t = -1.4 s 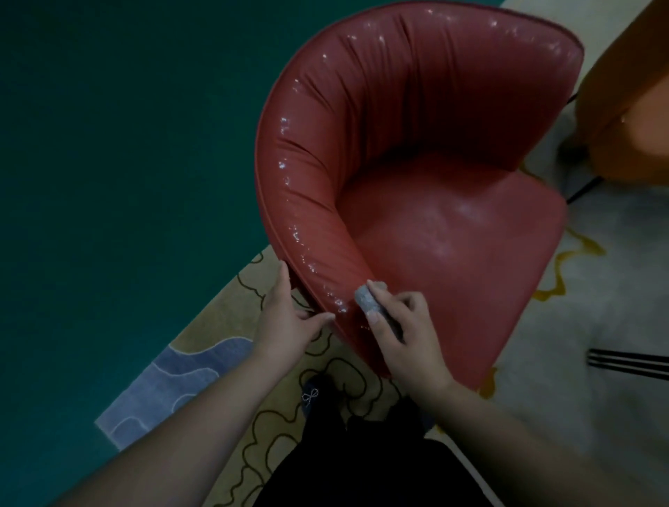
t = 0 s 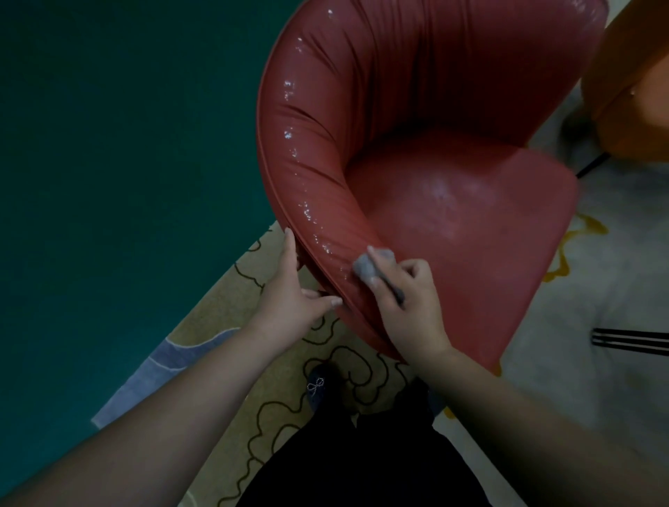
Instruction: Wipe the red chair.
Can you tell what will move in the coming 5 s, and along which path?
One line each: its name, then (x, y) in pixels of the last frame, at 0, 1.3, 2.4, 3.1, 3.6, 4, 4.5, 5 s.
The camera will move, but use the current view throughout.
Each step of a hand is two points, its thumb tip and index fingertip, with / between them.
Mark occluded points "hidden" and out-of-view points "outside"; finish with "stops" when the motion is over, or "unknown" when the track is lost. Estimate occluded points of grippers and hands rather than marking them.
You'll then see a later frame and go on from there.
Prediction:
small gray cleaning cloth: (374, 268) (339, 241) (290, 164) (280, 134) (283, 93) (287, 55) (294, 44) (305, 42)
left hand: (341, 299)/(290, 221) (333, 270)/(273, 200) (313, 229)/(261, 172) (297, 197)/(252, 132) (281, 164)/(253, 92) (278, 138)/(258, 78) (269, 102)/(262, 49) (283, 80)/(281, 38)
right hand: (372, 278)/(371, 244) (347, 262)/(321, 238) (299, 178)/(278, 160) (287, 142)/(267, 125) (286, 104)/(275, 82) (288, 68)/(278, 46) (298, 58)/(286, 31) (303, 62)/(296, 30)

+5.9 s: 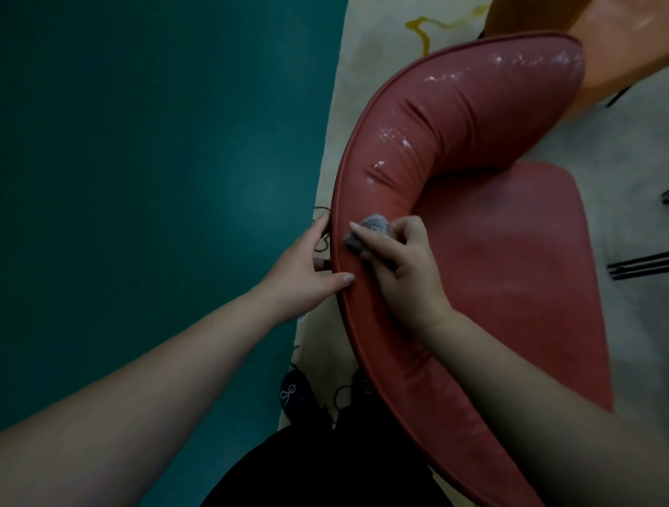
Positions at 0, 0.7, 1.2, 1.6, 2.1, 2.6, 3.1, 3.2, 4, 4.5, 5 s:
small gray cleaning cloth: (369, 232) (382, 145) (389, 170) (396, 135) (389, 125) (409, 90) (442, 64) (441, 71) (490, 48) (509, 51) (553, 61)
left hand: (350, 276)/(332, 207) (349, 208)/(335, 158) (365, 170)/(355, 130) (370, 132)/(377, 96) (368, 108)/(386, 90) (382, 88)/(396, 76) (396, 76)/(409, 69) (397, 75)/(411, 69) (459, 40)/(478, 42) (481, 36)/(501, 37) (528, 29)/(537, 32)
right hand: (365, 251)/(355, 221) (380, 160)/(377, 133) (384, 184)/(385, 154) (388, 151)/(393, 119) (378, 138)/(376, 110) (407, 99)/(409, 73) (444, 72)/(453, 46) (433, 83)/(440, 56) (479, 57)/(493, 34) (496, 60)/(515, 38) (547, 66)/(576, 42)

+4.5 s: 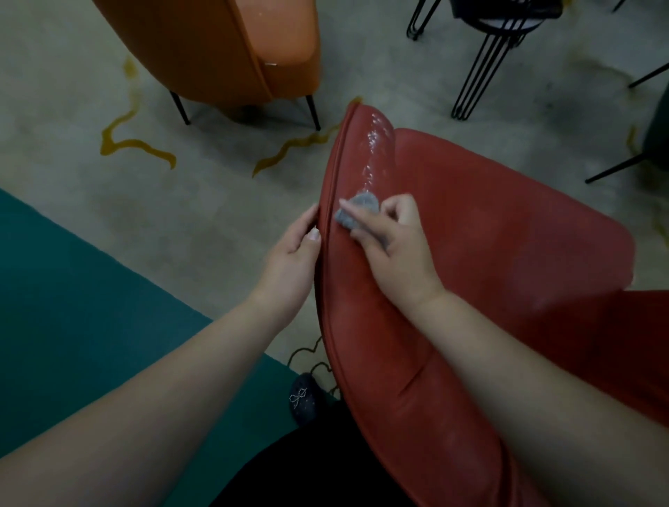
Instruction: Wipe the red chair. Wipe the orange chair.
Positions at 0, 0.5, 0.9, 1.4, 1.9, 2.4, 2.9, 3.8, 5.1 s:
small gray cleaning cloth: (358, 210) (391, 167) (394, 115) (370, 159) (362, 153) (364, 156) (361, 177) (346, 219) (250, 150)
left hand: (316, 229)/(323, 200) (330, 166)/(328, 148) (332, 173)/(331, 144) (332, 176)/(333, 145) (327, 178)/(329, 148) (323, 182)/(330, 149) (321, 175)/(328, 157) (293, 268)/(299, 239) (57, 224)/(73, 184)
right hand: (357, 228)/(346, 197) (388, 173)/(390, 138) (394, 103)/(404, 85) (370, 169)/(363, 136) (362, 164)/(357, 127) (365, 170)/(362, 133) (362, 190)/(356, 155) (350, 231)/(339, 196) (236, 148)/(258, 115)

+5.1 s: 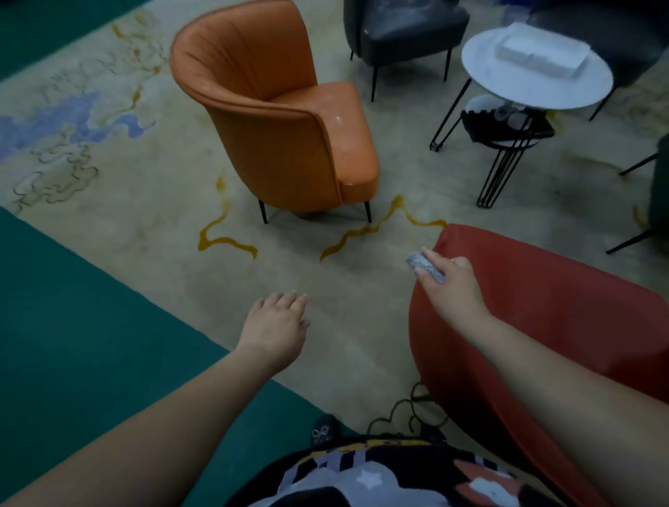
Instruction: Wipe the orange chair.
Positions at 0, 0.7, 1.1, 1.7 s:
small gray cleaning cloth: (423, 267) (383, 200) (395, 147) (408, 85)
left hand: (307, 314)/(304, 288) (303, 227)/(303, 209) (317, 167)/(315, 153) (343, 103)/(342, 94)
right hand: (419, 267)/(425, 247) (379, 200)/(383, 186) (391, 147)/(394, 138) (403, 83)/(408, 78)

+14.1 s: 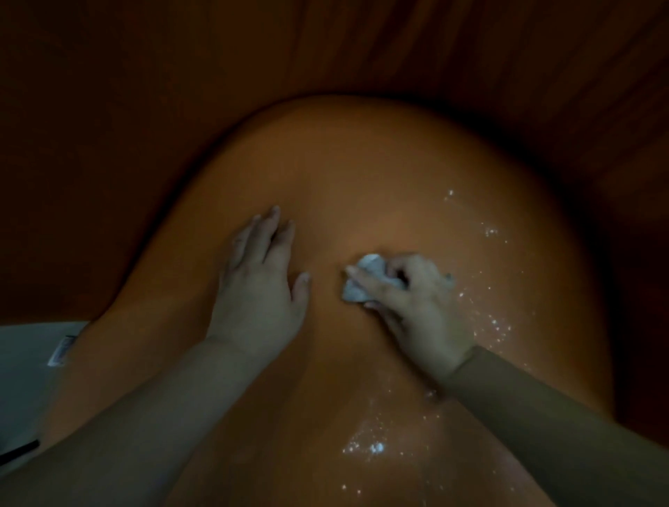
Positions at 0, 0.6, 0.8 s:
small gray cleaning cloth: (368, 280) (396, 282) (400, 308)
left hand: (305, 271)/(287, 219) (322, 278)/(303, 226) (321, 281)/(304, 229)
right hand: (363, 290)/(347, 259) (397, 300)/(392, 258) (403, 318)/(404, 264)

